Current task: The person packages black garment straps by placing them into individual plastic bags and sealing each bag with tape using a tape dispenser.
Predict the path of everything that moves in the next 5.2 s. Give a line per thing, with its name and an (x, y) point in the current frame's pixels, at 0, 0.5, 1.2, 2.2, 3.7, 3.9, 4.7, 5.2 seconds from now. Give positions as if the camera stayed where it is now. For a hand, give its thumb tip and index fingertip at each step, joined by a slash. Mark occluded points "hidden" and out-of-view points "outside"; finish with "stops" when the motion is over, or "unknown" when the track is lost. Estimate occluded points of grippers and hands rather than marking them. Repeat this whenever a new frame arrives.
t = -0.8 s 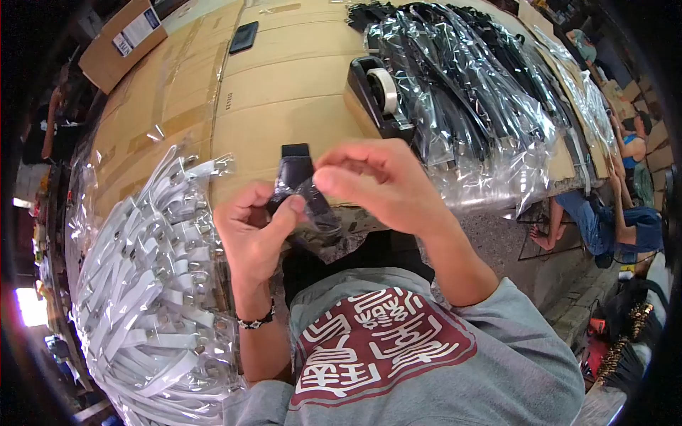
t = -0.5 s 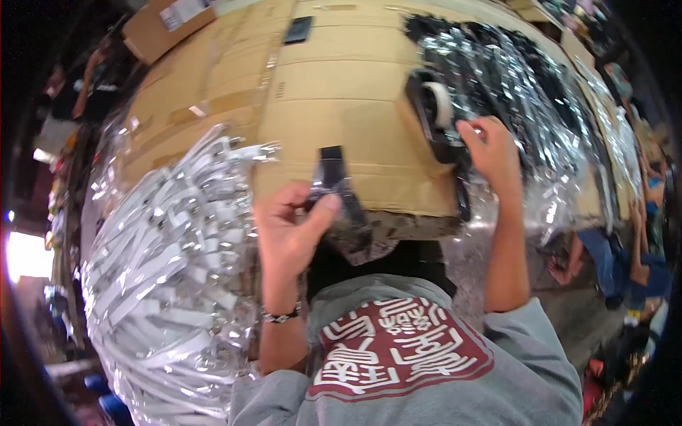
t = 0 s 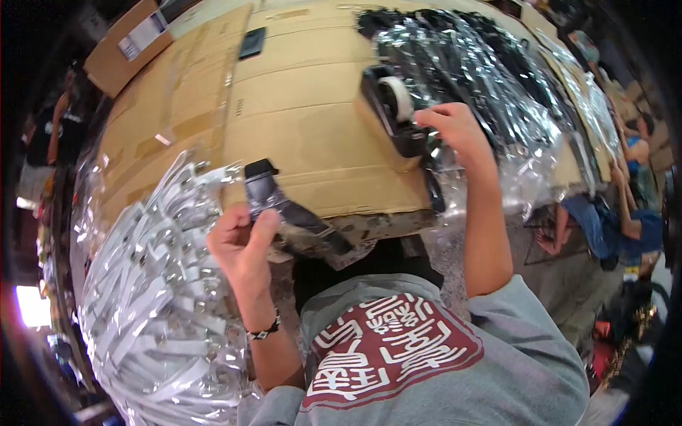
black strap in clear plastic bag: (279, 208) (286, 209) (292, 207) (300, 207) (300, 211) (300, 212) (303, 210) (310, 209)
piece of clear tape: hidden (420, 133) (419, 139) (417, 106) (415, 131) (416, 132) stops
left hand: (271, 211)/(263, 213) (273, 212)/(265, 218) (276, 207)/(270, 209) (285, 211)/(280, 208) (286, 213)/(280, 217) (286, 212)/(280, 217) (290, 212)/(286, 213) (296, 210)/(292, 214)
right hand: (418, 117)/(418, 124) (430, 138)/(429, 144) (427, 147)/(425, 151) (427, 105)/(420, 109) (425, 128)/(420, 126) (425, 133)/(422, 133) (427, 140)/(421, 145) (421, 144)/(424, 146)

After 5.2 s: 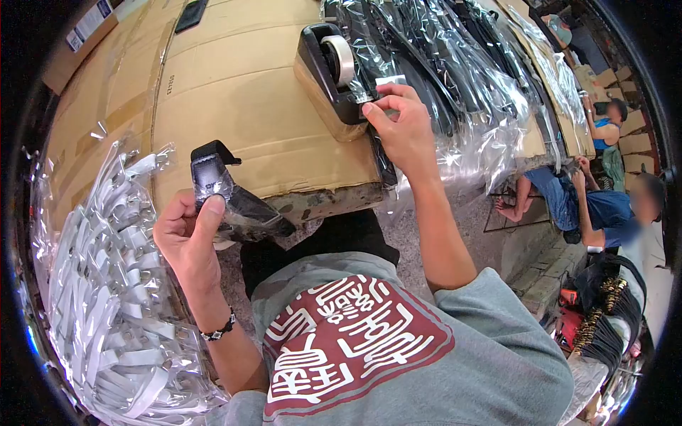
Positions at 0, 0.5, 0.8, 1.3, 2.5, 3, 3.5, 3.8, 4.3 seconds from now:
black strap in clear plastic bag: (231, 196) (235, 202) (231, 199) (236, 198) (237, 208) (243, 205) (241, 207) (239, 192) (242, 204)
piece of clear tape: (365, 99) (371, 109) (360, 130) (230, 202) (226, 193) (232, 189) (228, 195) hidden hidden
left hand: (216, 199)/(212, 204) (218, 207)/(215, 206) (219, 202)/(216, 202) (234, 201)/(232, 199) (248, 201)/(248, 200) (252, 200)/(249, 194) (250, 202)/(248, 198) (241, 201)/(239, 200) (245, 206)/(244, 202)
right hand: (367, 109)/(371, 112) (373, 109)/(380, 110) (372, 121)/(365, 122) (257, 198)/(230, 181) (242, 188)/(226, 169) (249, 180)/(233, 165) (243, 181)/(229, 151) (238, 172)/(232, 102) (224, 201)/(220, 96)

